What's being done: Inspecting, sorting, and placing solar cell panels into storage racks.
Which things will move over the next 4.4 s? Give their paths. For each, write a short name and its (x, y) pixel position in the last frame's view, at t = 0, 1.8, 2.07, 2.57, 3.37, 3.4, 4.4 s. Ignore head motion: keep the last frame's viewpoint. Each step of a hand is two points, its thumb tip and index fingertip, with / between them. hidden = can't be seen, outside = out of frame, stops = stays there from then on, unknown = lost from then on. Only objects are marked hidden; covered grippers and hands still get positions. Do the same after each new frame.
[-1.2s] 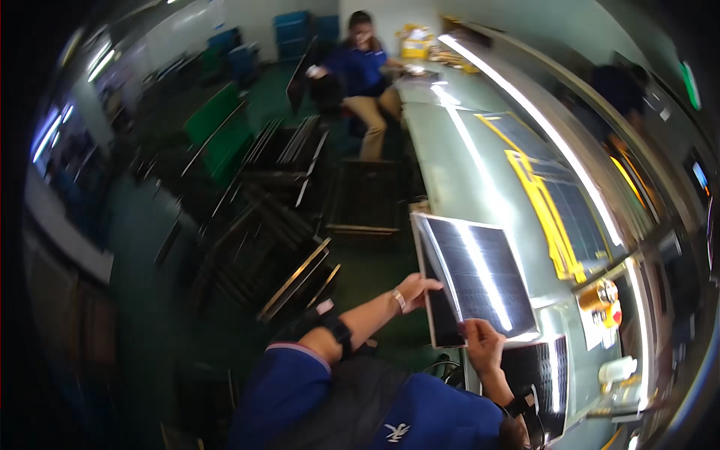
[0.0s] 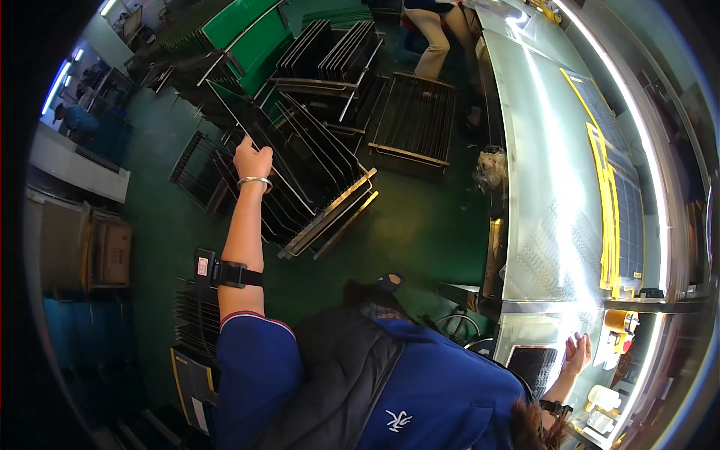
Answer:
clear film sheet: (551, 270) (548, 321) (556, 401) (527, 393) (529, 394) (530, 395) (523, 392)
left hand: (263, 151)/(258, 136) (492, 318)/(523, 312) (557, 363)/(549, 362) (522, 345)/(533, 351) (507, 339)/(533, 350) (506, 338)/(533, 350) (501, 334)/(526, 343)
right hand: (586, 336)/(587, 332) (545, 408)/(545, 403) outside (505, 443)/(509, 443) (502, 447)/(507, 447) (504, 448)/(510, 446) (530, 429)/(527, 431)

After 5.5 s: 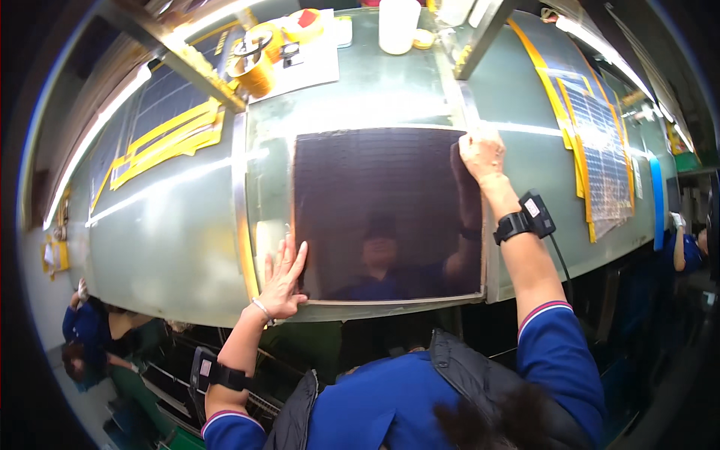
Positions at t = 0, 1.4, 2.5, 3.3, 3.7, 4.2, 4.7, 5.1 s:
clear film sheet: (388, 214) (382, 215) (396, 218) (401, 212) (405, 203) (404, 209) (392, 213) (381, 268)
dark glossy panel: (388, 216) (388, 216) (388, 216) (388, 216) (388, 216) (388, 216) (389, 216) (383, 265)
left hand: (303, 300)/(303, 244) (316, 159)/(308, 139) (296, 148)/(292, 145) (300, 156)/(301, 136) (298, 156)/(302, 138) (299, 157)/(301, 140) (317, 292)/(301, 262) (295, 342)/(305, 327)
right hand: (468, 135)/(470, 127) (467, 149)/(473, 132) (469, 292)/(497, 238) (460, 159)/(464, 141) (471, 145)/(468, 138) (470, 146)/(468, 141) (461, 317)/(479, 284) (489, 308)/(485, 311)

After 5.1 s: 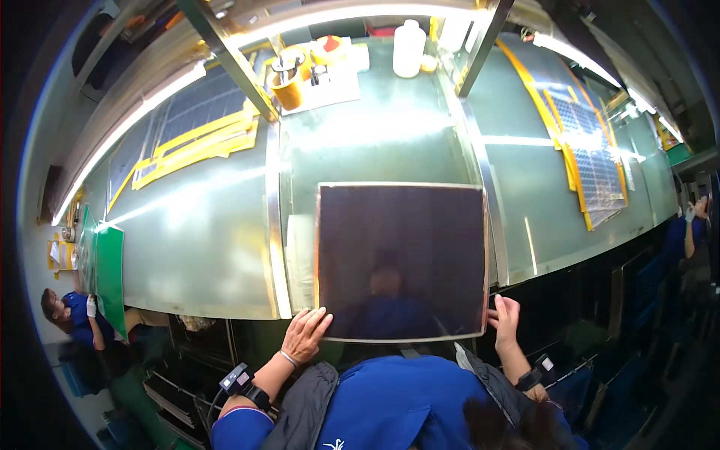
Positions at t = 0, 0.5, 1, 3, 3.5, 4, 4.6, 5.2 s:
dark glossy panel: (402, 262) (408, 229) hidden hidden hidden hidden hidden hidden
blue panel: hidden hidden hidden (240, 256) hidden hidden hidden (243, 275)
black-patterned transparent film: hidden hidden hidden (240, 256) hidden hidden hidden (243, 275)
blue panel: hidden hidden hidden hidden hidden (553, 425) (561, 445) (594, 301)
left hand: (318, 334)/(330, 316) (264, 282)/(270, 273) unknown
right hand: (501, 297)/(497, 302) (579, 265)/(589, 209) (510, 326)/(507, 270) (415, 368)/(425, 350) (527, 429)/(530, 426) (536, 430)/(536, 431) outside (580, 340)/(578, 329)

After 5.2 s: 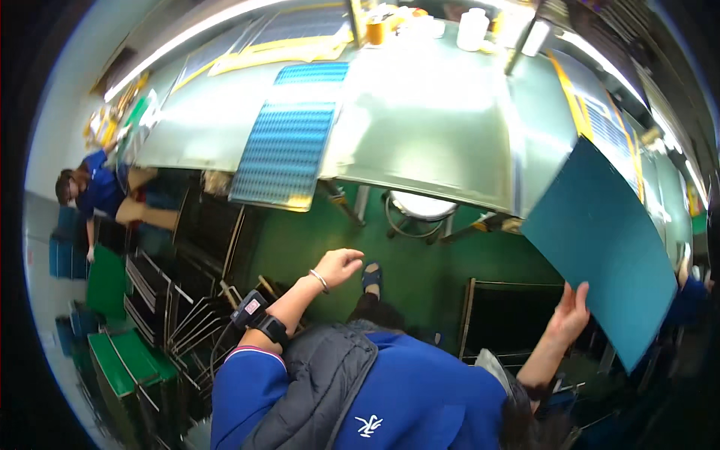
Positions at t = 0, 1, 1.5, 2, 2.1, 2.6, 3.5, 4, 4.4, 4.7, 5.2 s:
blue panel: (290, 133) (291, 134) (293, 120) (293, 120) (293, 120) (286, 129) (289, 131) (279, 131) (276, 132) (274, 154) (293, 121)
black-patterned transparent film: (290, 133) (291, 134) (293, 120) (293, 120) (293, 120) (287, 129) (292, 134) (286, 133) (281, 132) (266, 105) (367, 130)
blue panel: (602, 247) (440, 149) (444, 146) (457, 161) (461, 158) (475, 125) (450, 143) stops
left hand: (360, 263)/(361, 256) (311, 224)/(308, 233) (332, 203)/(333, 215) (324, 196)/(321, 195) (313, 197)/(310, 181) (306, 208)/(301, 188) (304, 213)/(303, 193) (308, 202)/(307, 200) (267, 163)/(262, 159) (314, 162)/(308, 150) (282, 158)/(293, 151)
right hand: (587, 286)/(585, 277) (442, 181)/(433, 185) (443, 174)/(431, 178) (445, 183)/(437, 185) (457, 179)/(456, 181) (546, 103)/(551, 119) (320, 133)/(313, 126) (325, 134)/(316, 121) (337, 149)/(320, 136) (282, 98)/(279, 99) (366, 170)/(357, 157)

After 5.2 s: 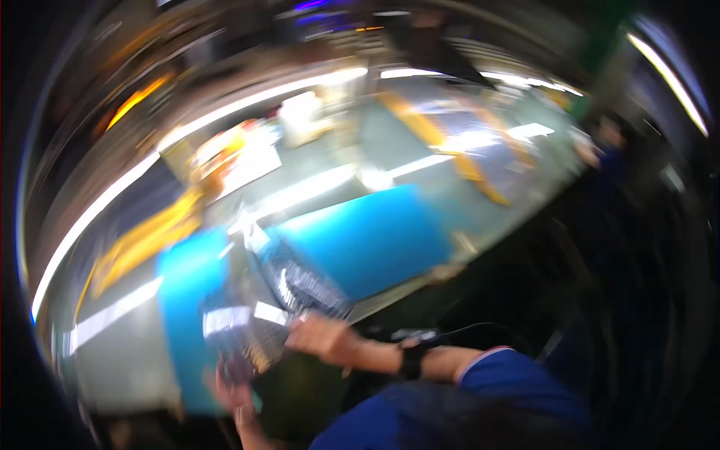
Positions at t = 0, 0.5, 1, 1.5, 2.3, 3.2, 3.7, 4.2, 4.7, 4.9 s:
black-patterned transparent film: (268, 298) (345, 298) (345, 252) (341, 256) (339, 255) (349, 261) (350, 256) (345, 257) (352, 262) (346, 260)
left hand: (219, 370)/(221, 355) (244, 358)/(239, 347) (276, 314)/(268, 290) (278, 329)/(274, 298) (279, 333)/(276, 298) (273, 339)/(271, 303) (271, 341)/(271, 304) (271, 342)/(269, 312) (272, 252)/(260, 238) (251, 255)/(244, 242)
right hand: (303, 349)/(287, 344) (409, 300)/(434, 293) (442, 236)/(442, 230) (445, 234)/(445, 228) (448, 234)/(447, 227) (418, 203)/(416, 192) (410, 197)/(409, 188) (407, 198)/(406, 184) (410, 203)/(415, 187) (430, 255)/(424, 217)

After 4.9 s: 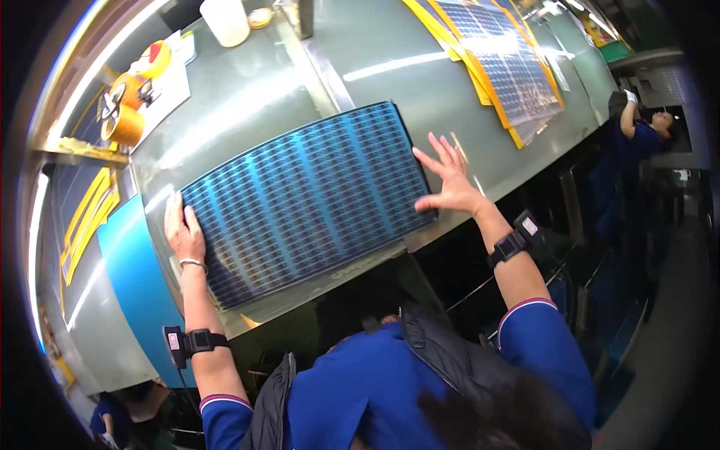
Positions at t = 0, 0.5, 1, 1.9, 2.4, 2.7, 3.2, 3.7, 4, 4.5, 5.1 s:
blue panel: (141, 290) (141, 290) (141, 290) (141, 290) (147, 322) (188, 308) (205, 310) (202, 312) (216, 301) (543, 311) (569, 375)
black-patterned transparent film: (304, 202) (314, 209) (309, 228) hidden hidden hidden hidden hidden hidden hidden hidden
blue panel: (304, 205) (313, 212) (311, 230) (288, 220) (309, 199) stops
black-patterned transparent film: hidden hidden hidden hidden hidden (183, 344) (201, 326) (196, 330) (192, 334) (217, 227) (260, 231)
left hand: (188, 207)/(179, 192) (200, 224)/(188, 211) (238, 272)/(205, 252) (203, 297)/(160, 281) (191, 425)/(185, 424) (207, 400)/(205, 397) (292, 378)/(288, 370) (273, 367)/(266, 365) (248, 364)/(249, 353) (189, 320)/(194, 314) (230, 246)/(220, 238)
right hand: (417, 206)/(417, 152) (431, 227)/(425, 189) (408, 153)/(425, 124) (310, 265)/(294, 241) (270, 300)/(259, 278) (244, 349)/(229, 355) (263, 334)/(259, 328) (264, 337)/(260, 335) (249, 309)/(247, 278) (526, 353)/(532, 341) (550, 391)/(559, 389)

